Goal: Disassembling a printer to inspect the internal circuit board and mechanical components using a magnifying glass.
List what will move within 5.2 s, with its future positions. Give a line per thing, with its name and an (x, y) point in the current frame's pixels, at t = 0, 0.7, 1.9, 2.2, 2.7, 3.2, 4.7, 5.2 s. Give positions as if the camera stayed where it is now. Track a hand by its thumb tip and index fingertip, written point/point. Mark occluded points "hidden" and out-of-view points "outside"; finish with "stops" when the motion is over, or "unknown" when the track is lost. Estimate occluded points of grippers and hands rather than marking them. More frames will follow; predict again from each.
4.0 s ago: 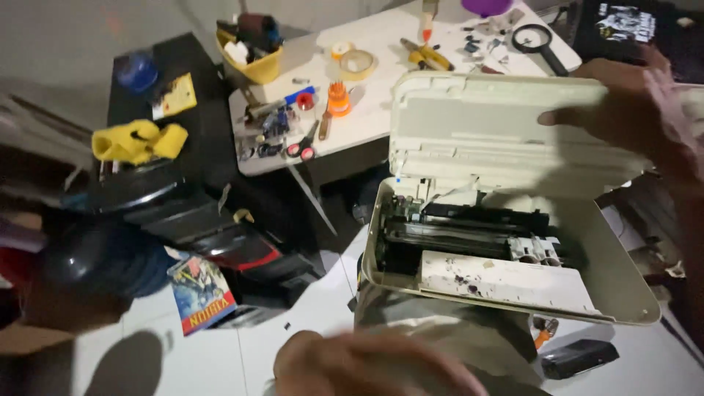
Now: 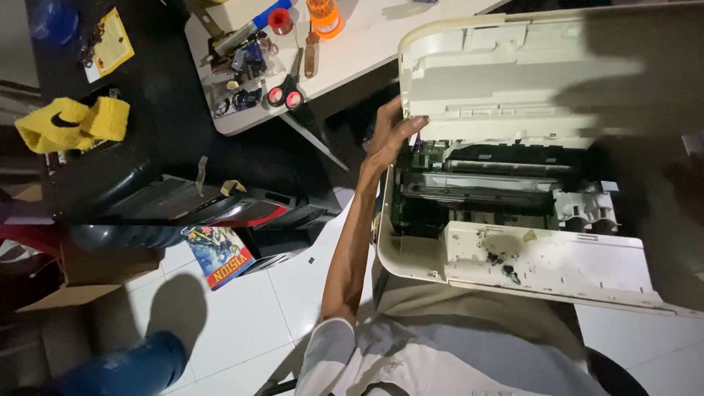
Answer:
cream inkjet printer with hinged lid: (539, 167) (541, 171) (525, 140) stops
left hand: (436, 114)/(421, 87) (429, 121)/(431, 91) (426, 112)/(424, 80) (429, 110)/(426, 78) (426, 104)/(425, 81) (427, 103)/(412, 76) stops

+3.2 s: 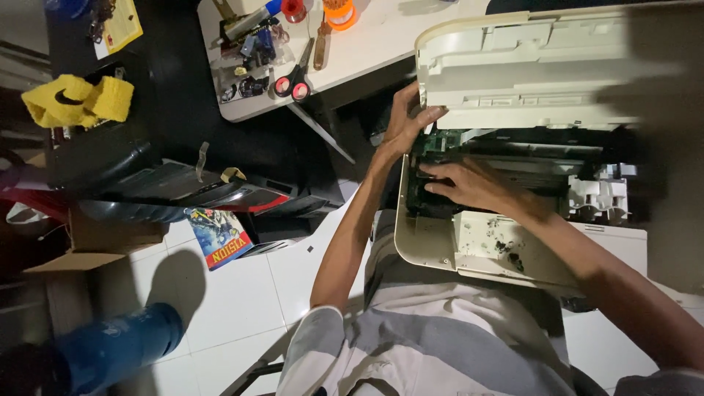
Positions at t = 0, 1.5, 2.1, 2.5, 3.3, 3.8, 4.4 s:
left hand: (444, 104)/(432, 74) (444, 102)/(428, 73) (445, 107)/(433, 75) (444, 107)/(445, 79) (446, 105)/(447, 80) (447, 106)/(450, 86) (449, 108)/(450, 87)
right hand: (422, 189)/(418, 171) (421, 186)/(416, 168) (438, 185)/(432, 163) (452, 182)/(431, 167) (414, 166)/(421, 160) (417, 160)/(421, 158) (416, 168)/(419, 163)

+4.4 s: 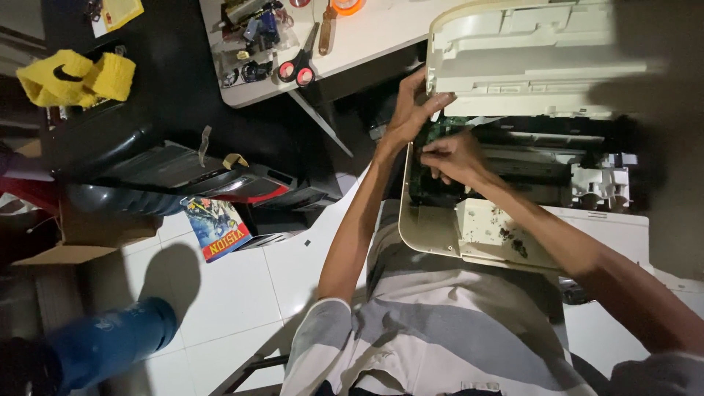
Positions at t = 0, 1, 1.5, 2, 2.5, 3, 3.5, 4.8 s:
left hand: (454, 95)/(454, 74) (450, 97)/(454, 73) (452, 95)/(455, 73) (454, 94)/(454, 67) (454, 95)/(452, 65) stops
right hand: (418, 158)/(421, 153) (424, 156)/(425, 153) (422, 175)/(420, 168) (423, 156)/(423, 150) (425, 136)/(429, 133) (426, 180)/(425, 175) (430, 169)/(426, 155) (422, 161)/(425, 155)

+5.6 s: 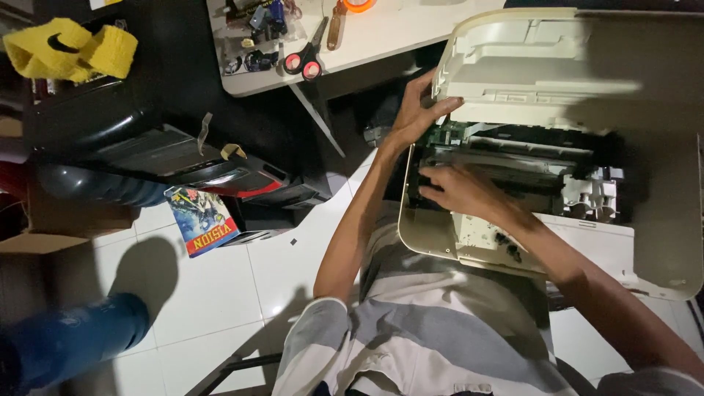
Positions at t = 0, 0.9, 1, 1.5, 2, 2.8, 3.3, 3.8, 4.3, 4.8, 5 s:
cream inkjet printer with hinged lid: (547, 146) (552, 148) (552, 147) (554, 150) (561, 160) (563, 157) (541, 167) (501, 168) (566, 177) (575, 163) (583, 153)
left hand: (460, 99)/(462, 68) (464, 99)/(459, 65) (467, 97)/(458, 65) (462, 93)/(468, 78) (466, 95)/(467, 87) (467, 94)/(467, 80) (457, 97)/(430, 77) (399, 115)/(389, 86) (455, 124)/(460, 96) (447, 116)/(458, 95) (450, 112)/(460, 92)
right hand: (421, 192)/(418, 177) (420, 181)/(424, 160) (422, 184)/(421, 159) (439, 195)/(420, 170) (417, 196)/(424, 195) (423, 186)/(428, 185) (444, 201)/(436, 178) outside/(669, 215) outside outside outside

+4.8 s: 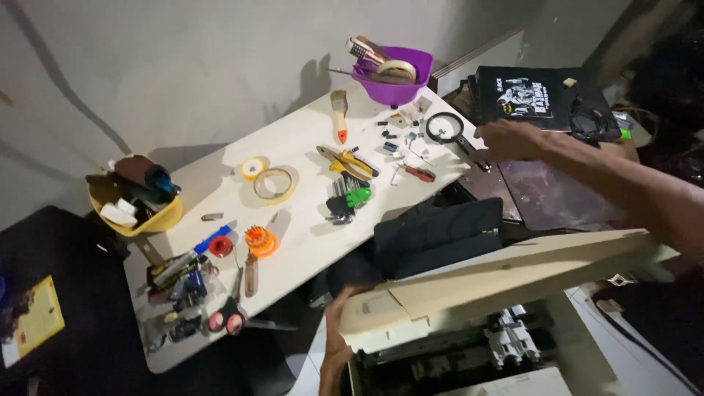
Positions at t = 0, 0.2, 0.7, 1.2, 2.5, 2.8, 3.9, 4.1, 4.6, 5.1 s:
cream inkjet printer with hinged lid: (484, 324) (485, 316) (481, 320) (484, 328) (468, 306) (469, 316) (459, 324) (461, 312) (469, 319) (469, 318)
black magnifying glass: (451, 133) (452, 132) (450, 127) (442, 131) (476, 395) outside outside outside (455, 386) (455, 389)
left hand: (372, 311)/(374, 289) (373, 306)/(375, 286) (376, 320)/(370, 286) (377, 320)/(372, 290) (369, 291)/(366, 278) (371, 297)/(368, 287) (352, 303)/(359, 299) (354, 294)/(359, 272) (351, 281)/(352, 257) (355, 279)/(353, 253)
right hand: (470, 156)/(479, 144) (462, 156)/(477, 153) (460, 152)/(470, 151) (470, 144)/(473, 140) outside outside outside outside outside outside

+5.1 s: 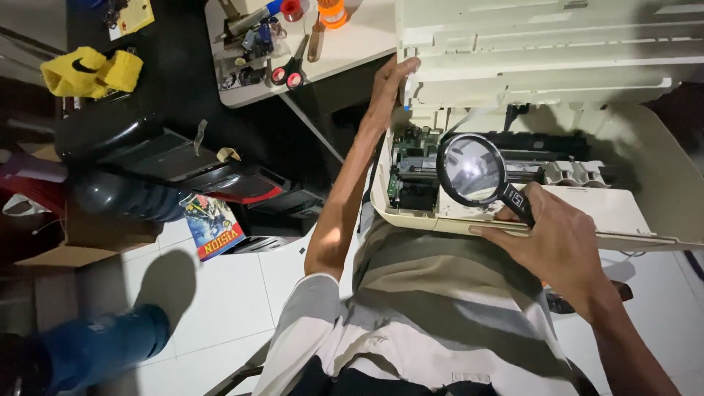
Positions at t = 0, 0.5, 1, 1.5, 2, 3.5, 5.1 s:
black magnifying glass: (482, 177) (551, 140) (510, 137) (443, 156) (437, 181) (490, 130) hidden
left hand: (415, 65)/(421, 49) (415, 66)/(416, 68) (414, 70)/(420, 54) (414, 71)/(422, 58) (414, 72)/(424, 64) (416, 77)/(428, 61) (428, 71)/(429, 61)
right hand: (476, 229)/(521, 224) (524, 187)/(539, 184) (529, 182)/(549, 184) (481, 181)/(475, 139) (473, 197)/(474, 165) (515, 165)/(536, 145) outside

